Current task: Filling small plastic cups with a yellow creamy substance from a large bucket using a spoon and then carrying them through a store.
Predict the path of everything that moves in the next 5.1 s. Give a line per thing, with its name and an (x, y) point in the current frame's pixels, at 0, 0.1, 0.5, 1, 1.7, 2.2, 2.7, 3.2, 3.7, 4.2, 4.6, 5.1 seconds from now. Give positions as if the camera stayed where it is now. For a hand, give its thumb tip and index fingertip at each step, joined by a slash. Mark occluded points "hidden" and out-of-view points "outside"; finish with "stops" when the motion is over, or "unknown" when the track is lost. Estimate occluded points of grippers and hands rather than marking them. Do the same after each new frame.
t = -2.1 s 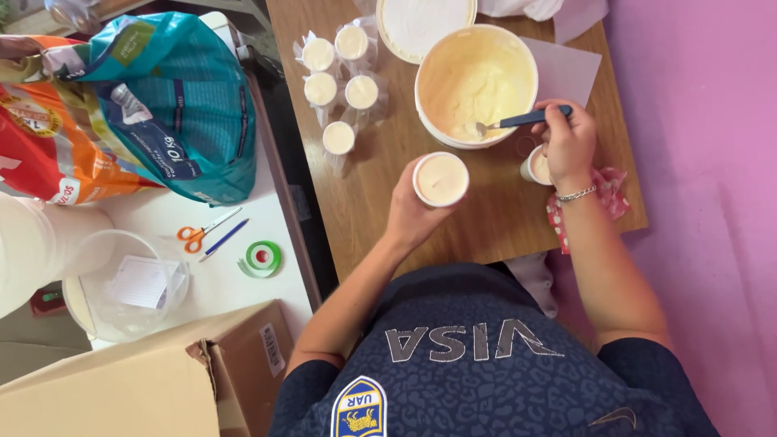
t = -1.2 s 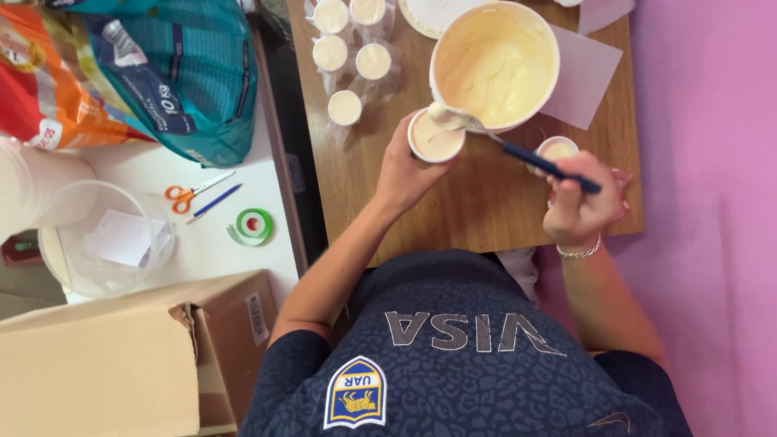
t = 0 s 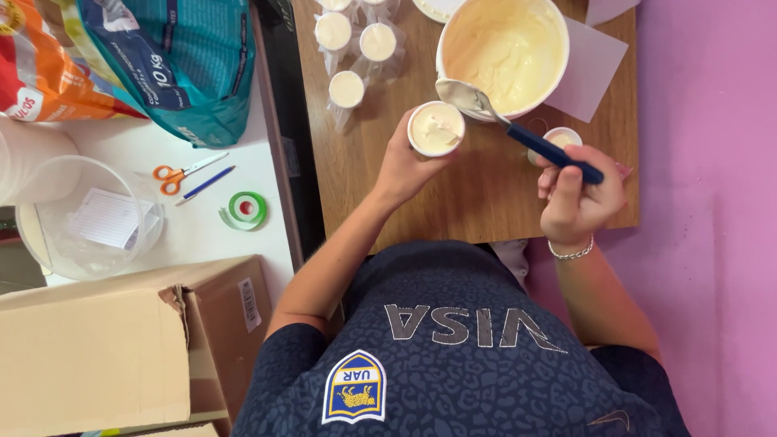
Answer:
metal spoon with blue handle: (516, 131) (511, 135) (467, 163) (456, 164) (452, 171) (453, 171) (450, 174) (465, 159) (462, 166) (452, 158) (452, 163) (447, 160)
small plastic cup of cream: (435, 130) (429, 135) (414, 154) (405, 155) (405, 156) (405, 157) (405, 157) (405, 156) (407, 155) stops
left hand: (460, 153)/(433, 104) (453, 156)/(422, 110) (431, 167)/(409, 134) (407, 177)/(389, 132) (420, 173)/(394, 144) (417, 174)/(393, 145) (416, 174)/(394, 145) (422, 178)/(394, 142) (421, 173)/(400, 140) (418, 173)/(402, 139) (419, 173)/(396, 137) (420, 172)/(400, 143)
right hand: (573, 168)/(565, 154) (570, 159)/(563, 150) (509, 177)/(498, 163) (494, 179)/(482, 166) (492, 184)/(478, 178) (491, 186)/(477, 180) (489, 184)/(474, 182) (505, 176)/(491, 161) (492, 174)/(481, 164) (468, 171)/(467, 159) (469, 175)/(468, 164) (465, 169)/(465, 158)

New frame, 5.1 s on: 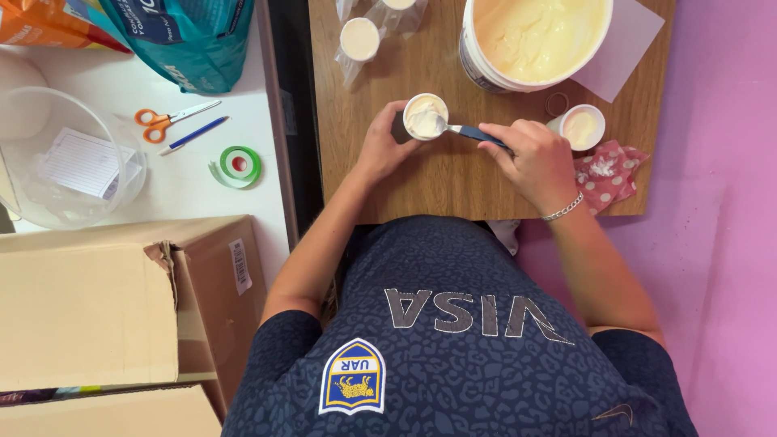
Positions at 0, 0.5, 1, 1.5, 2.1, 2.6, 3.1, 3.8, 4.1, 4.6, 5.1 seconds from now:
metal spoon with blue handle: (465, 130) (478, 127) (487, 137) (480, 137) (477, 129) stops
left hand: (431, 141)/(413, 107) (429, 142)/(406, 111) (450, 139)/(422, 108) (439, 143)/(417, 99) (440, 143)/(422, 110) (433, 141)/(423, 106) (440, 144)/(422, 106) (431, 142)/(425, 107) (432, 147)/(423, 102) (441, 142)/(425, 103) (439, 140)/(418, 102)
right hand: (484, 141)/(485, 130) (498, 141)/(496, 130) (501, 152)/(504, 142) (499, 151)/(498, 138) (492, 144)/(493, 133) (491, 140)/(489, 132) (497, 132)/(491, 124) stops

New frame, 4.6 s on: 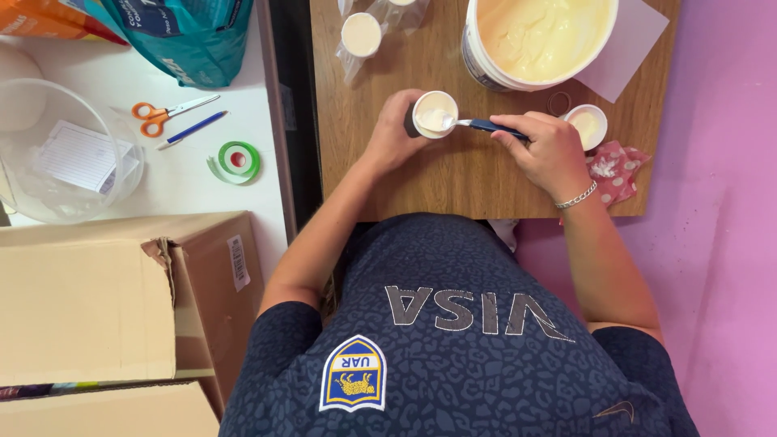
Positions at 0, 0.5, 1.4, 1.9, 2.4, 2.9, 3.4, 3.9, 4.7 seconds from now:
metal spoon with blue handle: (475, 123) (475, 122) (476, 119) (469, 121) (475, 120) (467, 111) stops
left hand: (442, 140)/(426, 100) (440, 138)/(419, 99) (446, 131)/(421, 94) (436, 134)/(421, 91) (420, 132)/(410, 81) (440, 129)/(417, 89) (430, 128)/(412, 94) (431, 133)/(406, 85) (424, 135)/(411, 82)
right hand: (497, 131)/(494, 122) (495, 133)/(493, 122) (497, 127)/(496, 117) (490, 129)/(489, 119) (494, 132)/(493, 116) (484, 124)/(482, 111) stops

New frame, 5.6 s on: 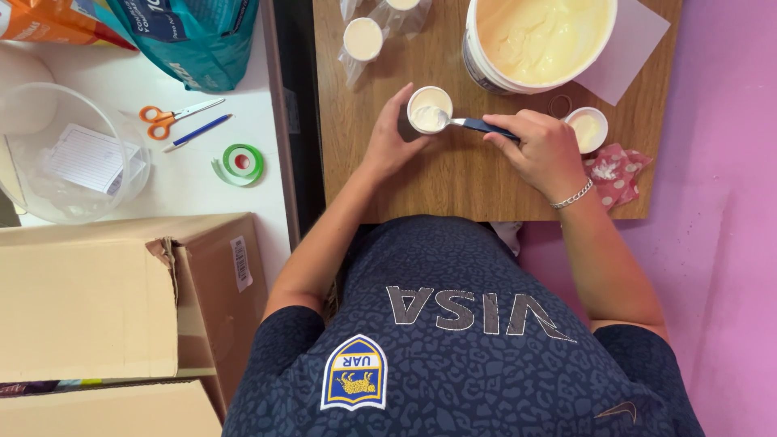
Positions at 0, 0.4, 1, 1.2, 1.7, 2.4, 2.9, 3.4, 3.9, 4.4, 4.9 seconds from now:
metal spoon with blue handle: (469, 123) (473, 126) (485, 111) (474, 117) (494, 116) (512, 118) (568, 113) (652, 114) (716, 147) (693, 95) (589, 44)
small plastic cup of cream: (427, 112) (429, 112) (425, 109) (424, 109) (425, 108) (428, 109) (411, 74) (409, 97) stops
small plastic cup of cream: (584, 130) (584, 130) (584, 130) (584, 130) (584, 130) (584, 130) (584, 130) (584, 130) (584, 130) (585, 129) (456, 149)
left hand: (432, 140)/(411, 84) (436, 135)/(417, 98) (433, 133)/(408, 82) (439, 128)/(414, 85) (428, 129)/(409, 82) (451, 129)/(423, 85) (435, 96)/(403, 46) (428, 114)/(399, 75) (504, 177)/(493, 137) (581, 148)/(576, 109) (462, 162)/(440, 133)
right hand: (488, 132)/(487, 121) (494, 135)/(491, 124) (502, 126)/(505, 108) (490, 131)/(491, 114) (509, 131)/(513, 113) (523, 139)/(530, 120) (587, 150)/(598, 128) (664, 151)/(676, 136) (714, 183)/(728, 173) (734, 135)/(749, 104) (620, 57)/(621, 43)

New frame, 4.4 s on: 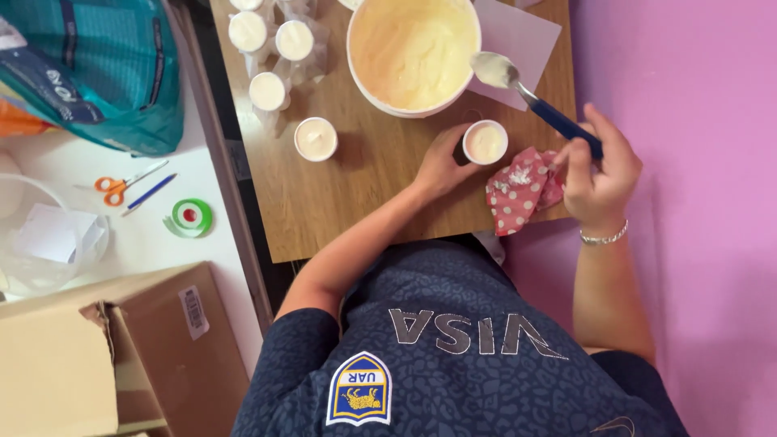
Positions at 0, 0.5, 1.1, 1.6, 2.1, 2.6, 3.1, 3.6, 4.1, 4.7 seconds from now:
metal spoon with blue handle: (538, 106) (444, 72) (427, 92) (436, 83) (429, 89) (448, 70) (461, 58) (431, 152) (428, 165) (460, 63)
small plastic cup of cream: (483, 143) (366, 179) (358, 183) (361, 191) (365, 185) (367, 183) (370, 173) (367, 161) (358, 165) (359, 175)
left hand: (487, 161)/(476, 125) (379, 190)/(351, 167) (368, 197)/(350, 167) (376, 201)/(351, 174) (385, 194)/(352, 169) (389, 191)/(357, 165) (391, 181)/(358, 156) (394, 169)/(356, 140) (389, 170)/(346, 141) (388, 179)/(342, 150)
right hand: (581, 138)/(588, 107) (473, 79)/(472, 66) (449, 90)/(451, 78) (466, 75)/(465, 64) (456, 74)/(452, 74) (498, 51)/(487, 53) (519, 57)/(512, 58) (492, 152)/(493, 143) (493, 179)/(495, 167) (519, 67)/(517, 62)

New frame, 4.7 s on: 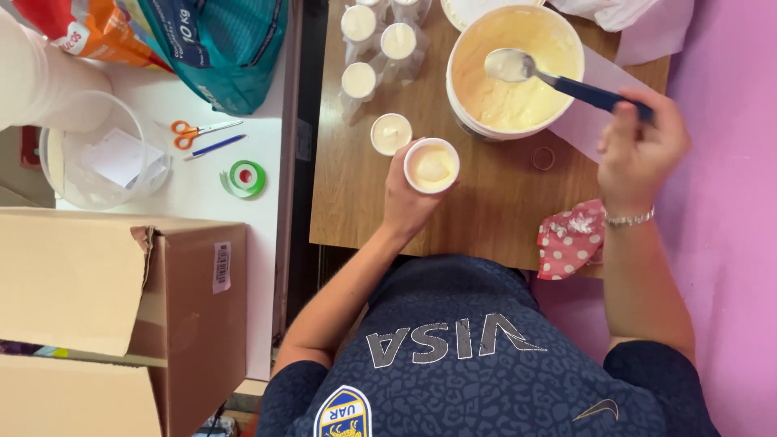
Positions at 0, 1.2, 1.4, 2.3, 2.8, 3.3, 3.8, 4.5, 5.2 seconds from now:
metal spoon with blue handle: (563, 85) (529, 110) (531, 109) (557, 97) (554, 133) (533, 166) (531, 178) (561, 86) (543, 102)
small plastic cup of cream: (431, 168) (439, 178) (441, 179) (461, 120) (473, 129) (460, 138) (445, 147) (438, 172) (445, 172)
left hand: (455, 181)/(420, 142) (459, 192)/(432, 157) (460, 192)/(434, 157) (480, 141)/(453, 97) (493, 154)/(464, 103) (484, 155)/(450, 111) (469, 161)/(436, 120) (461, 189)/(433, 150) (466, 190)/(441, 150)
right hand: (627, 100)/(622, 97) (561, 103)/(557, 96) (573, 96)/(564, 95) (626, 99)/(612, 96) (620, 162)/(618, 145) (598, 200)/(596, 194) (592, 216)/(590, 206) (577, 95)/(578, 87) (581, 90)/(573, 86)

